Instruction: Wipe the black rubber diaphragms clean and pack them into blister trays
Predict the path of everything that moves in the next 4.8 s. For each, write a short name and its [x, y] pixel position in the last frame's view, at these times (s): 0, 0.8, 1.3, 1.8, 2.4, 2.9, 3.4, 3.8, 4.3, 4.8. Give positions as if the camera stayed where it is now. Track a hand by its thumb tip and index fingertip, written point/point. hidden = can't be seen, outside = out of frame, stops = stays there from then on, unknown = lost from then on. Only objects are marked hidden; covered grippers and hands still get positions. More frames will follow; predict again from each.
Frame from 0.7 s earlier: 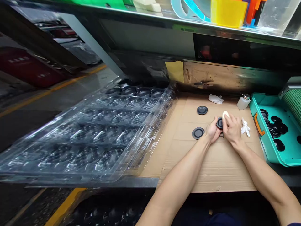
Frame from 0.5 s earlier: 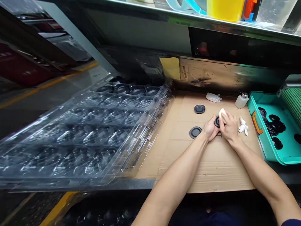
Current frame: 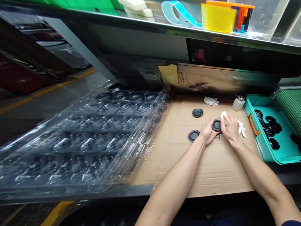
cream wedge-shaped sponge: [223, 116] [227, 125] stops
small twisted white cloth: [241, 128] [239, 126] [220, 126] [219, 123] [227, 118] [234, 113] [241, 107] [241, 98] [244, 96] [243, 89]
right hand: [222, 122]/[221, 118] [238, 124]/[238, 121] [218, 127]/[216, 127] [218, 126]/[216, 127] [218, 129]/[215, 131] [235, 116]/[235, 114] [243, 107]/[241, 106] [245, 97]/[243, 97] [247, 94]/[246, 94] [244, 92]/[243, 92]

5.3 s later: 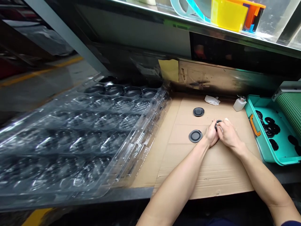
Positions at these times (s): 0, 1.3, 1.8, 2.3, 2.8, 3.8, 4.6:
small twisted white cloth: hidden hidden [236, 115] [226, 120] [225, 120] hidden hidden
right hand: [219, 125]/[217, 126] [222, 123]/[219, 125] [238, 117]/[235, 116] [227, 121]/[226, 120] [227, 122]/[224, 121] [221, 127]/[219, 128] [237, 121]/[236, 122]

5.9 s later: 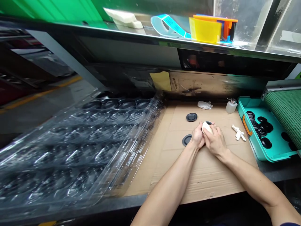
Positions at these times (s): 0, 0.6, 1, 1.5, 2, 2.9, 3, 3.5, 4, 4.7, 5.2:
black rubber diaphragm: [208, 125] [209, 128] [206, 127] [206, 126] [206, 124] [203, 127] [206, 128] [208, 131] [211, 132] [212, 135] [214, 136]
cream wedge-shaped sponge: [206, 127] [211, 120] [208, 126] [220, 122] [218, 124] [216, 133] [218, 133] stops
small twisted white cloth: [238, 133] [238, 133] [238, 133] [238, 133] [238, 133] [238, 133] [234, 132] [213, 128] [213, 128] stops
left hand: [203, 121]/[211, 121] [205, 122]/[213, 122] [205, 121]/[211, 122] [199, 122]/[207, 120] [200, 120]/[210, 118] [196, 116]/[208, 122] [199, 116]/[209, 122] [204, 119]/[214, 126] [211, 122]/[216, 132] [211, 123]/[215, 139] [213, 125]/[214, 140]
right hand: [206, 131]/[204, 125] [211, 127]/[212, 120] [210, 128]/[213, 122] [218, 123]/[221, 117] [216, 125]/[219, 120] [221, 124]/[221, 124] [229, 123]/[230, 121] [216, 126]/[214, 127] [215, 127]/[213, 128] [216, 131]/[215, 135] [216, 132]/[216, 135]

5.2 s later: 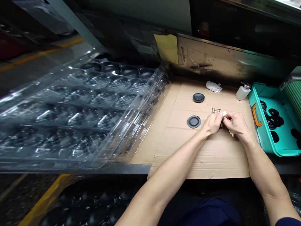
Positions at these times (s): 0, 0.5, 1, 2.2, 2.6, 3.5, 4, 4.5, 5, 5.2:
black rubber diaphragm: [222, 122] [221, 122] [221, 122] [216, 114] [214, 113] [213, 111] [218, 114] [220, 118] stops
small twisted white cloth: [225, 115] [226, 115] [226, 115] [238, 124] [237, 123] [238, 117] [221, 112] [224, 125] stops
left hand: [222, 111]/[222, 126] [221, 112]/[221, 126] [221, 113]/[220, 125] [211, 105]/[224, 115] [207, 105]/[222, 111] [208, 101]/[220, 106] [215, 105]/[223, 105] [220, 108]/[226, 108] stops
right hand: [224, 119]/[223, 122] [224, 118]/[224, 121] [224, 118]/[224, 121] [235, 111]/[233, 113] [237, 110]/[235, 112] [237, 115]/[238, 114] [220, 114]/[218, 114] [224, 112]/[222, 115] stops

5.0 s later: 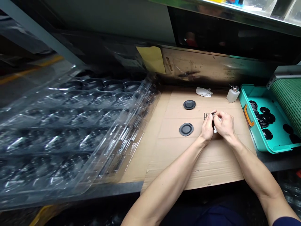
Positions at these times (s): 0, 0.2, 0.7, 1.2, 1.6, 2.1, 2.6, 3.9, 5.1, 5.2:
black rubber diaphragm: [213, 122] [213, 122] [214, 122] [209, 115] [206, 114] [208, 114] [207, 115] [208, 115] [188, 105] [188, 104]
cream wedge-shaped sponge: [221, 123] [221, 123] [221, 123] [221, 123] [219, 122] [213, 110] [224, 108] [226, 110] [219, 113] [219, 113]
small twisted white cloth: [215, 129] [215, 130] [216, 130] [232, 115] [239, 123] stops
left hand: [211, 114]/[216, 111] [211, 114]/[216, 112] [212, 114]/[217, 113] [218, 119]/[205, 102] [216, 116]/[202, 99] [203, 110]/[211, 106] [201, 110]/[208, 108] [202, 112]/[211, 110] [192, 101]/[187, 101] [192, 101]/[187, 100]
right hand: [215, 116]/[213, 119] [215, 116]/[213, 120] [214, 118]/[212, 121] [232, 115]/[230, 111] [217, 125]/[217, 118] [208, 118]/[208, 112] [219, 113]/[226, 102] [223, 111]/[225, 106] [219, 116]/[219, 111] [219, 115]/[219, 111]

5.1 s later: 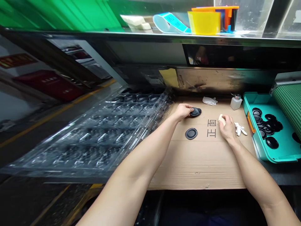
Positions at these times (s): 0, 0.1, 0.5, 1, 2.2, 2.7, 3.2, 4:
cream wedge-shaped sponge: [222, 119] [221, 120] [221, 119] [221, 119] [227, 125] [227, 125] [227, 125] hidden
black rubber diaphragm: hidden hidden hidden hidden outside outside outside [209, 129]
left hand: [198, 109]/[194, 109] [198, 109]/[194, 108] [198, 109]/[196, 107] [198, 118]/[195, 102] unknown

